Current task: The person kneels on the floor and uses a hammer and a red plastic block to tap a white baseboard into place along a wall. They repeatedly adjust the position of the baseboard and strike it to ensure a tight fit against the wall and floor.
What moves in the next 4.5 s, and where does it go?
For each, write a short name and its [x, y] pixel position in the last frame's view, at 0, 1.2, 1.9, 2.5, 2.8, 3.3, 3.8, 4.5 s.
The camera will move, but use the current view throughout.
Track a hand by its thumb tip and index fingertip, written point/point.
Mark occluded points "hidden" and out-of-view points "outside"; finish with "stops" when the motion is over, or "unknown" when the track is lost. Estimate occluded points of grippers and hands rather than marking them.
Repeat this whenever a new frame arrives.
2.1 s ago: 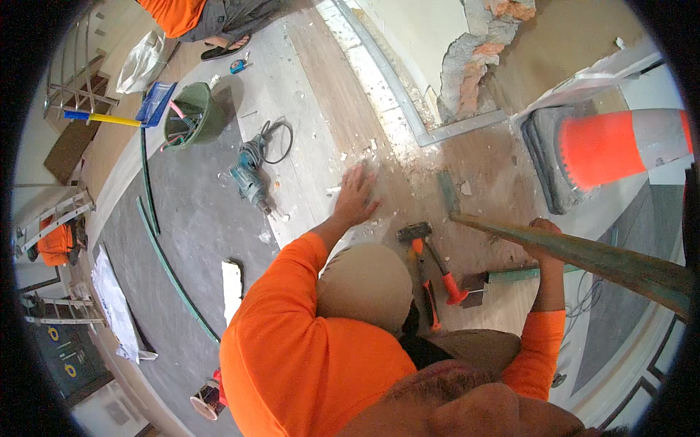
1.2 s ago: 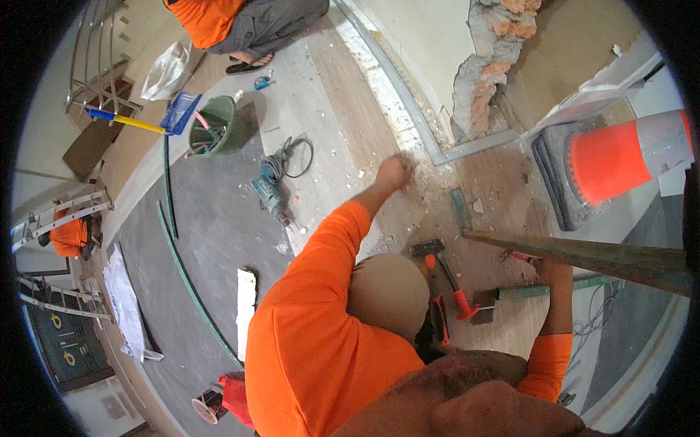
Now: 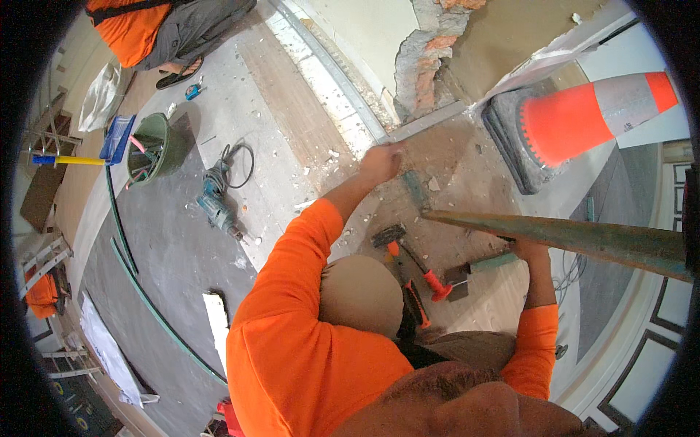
claw hammer with orange and black handle: [512, 240] [499, 229] [498, 228] [493, 231] [492, 230] [499, 230] [502, 235] [490, 181]
left hand: [400, 158]/[400, 147] [391, 204]/[389, 181] [397, 211]/[400, 191] [385, 196]/[379, 175] [389, 195]/[380, 177] [395, 189]/[382, 173] [398, 182]/[380, 170] [413, 184]/[411, 175]
right hand: [511, 245]/[513, 226] [507, 241]/[515, 239] [511, 244]/[516, 240] [508, 248]/[516, 240] [514, 245]/[517, 240] [512, 247]/[517, 241] [517, 256]/[525, 247] [506, 207]/[507, 193]

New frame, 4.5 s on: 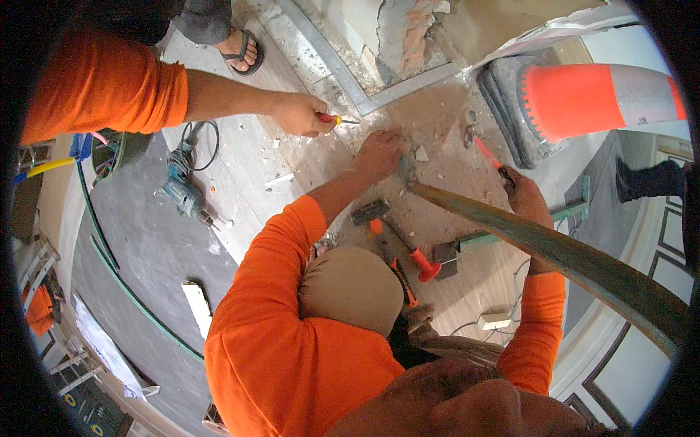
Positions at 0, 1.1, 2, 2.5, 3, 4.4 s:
claw hammer with orange and black handle: [489, 156] [466, 133] [457, 103] [471, 149] [458, 133] [469, 215]
left hand: [402, 155]/[399, 144] [388, 180]/[388, 152] [390, 187]/[391, 154] [390, 187]/[391, 155] [381, 185]/[387, 155] [344, 136]/[339, 130]
right hand: [504, 187]/[506, 171] [476, 163]/[477, 145] [464, 130]/[464, 111] [467, 172]/[469, 164] [461, 142]/[456, 141] [466, 235]/[469, 244]

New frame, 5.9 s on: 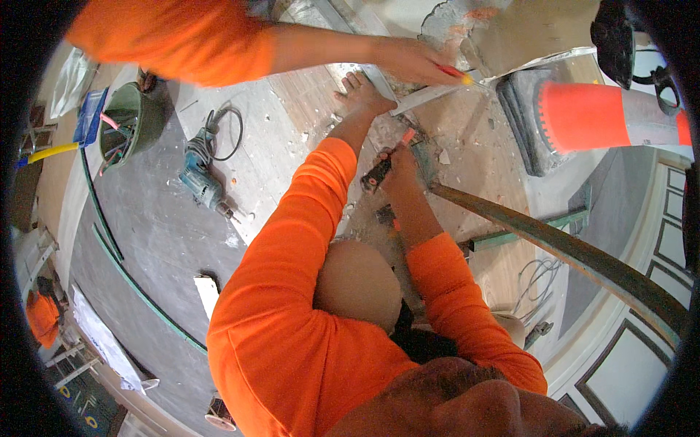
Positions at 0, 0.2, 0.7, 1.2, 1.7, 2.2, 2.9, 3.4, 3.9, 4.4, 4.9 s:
claw hammer with orange and black handle: [398, 149] [401, 150] [404, 147] [432, 139] [423, 136] [427, 161] [472, 239] [473, 230] [472, 233] [471, 216] [464, 213]
left hand: [395, 108]/[355, 74] [397, 107]/[357, 72] [395, 106]/[356, 74] [396, 107]/[359, 73] [390, 108]/[354, 76] [394, 108]/[359, 76] [333, 261]/[328, 238] [308, 267]/[266, 256] [310, 270]/[267, 258] [288, 281]/[261, 277] [323, 248]/[315, 233]
right hand: [399, 144]/[394, 147] [404, 141]/[397, 146] [406, 140]/[399, 147] [434, 131]/[426, 134] [426, 130]/[417, 133] [420, 159]/[414, 166] [480, 246]/[483, 237] [484, 243]/[485, 227] [481, 237]/[482, 228] [470, 220]/[473, 209] [467, 215]/[477, 206]

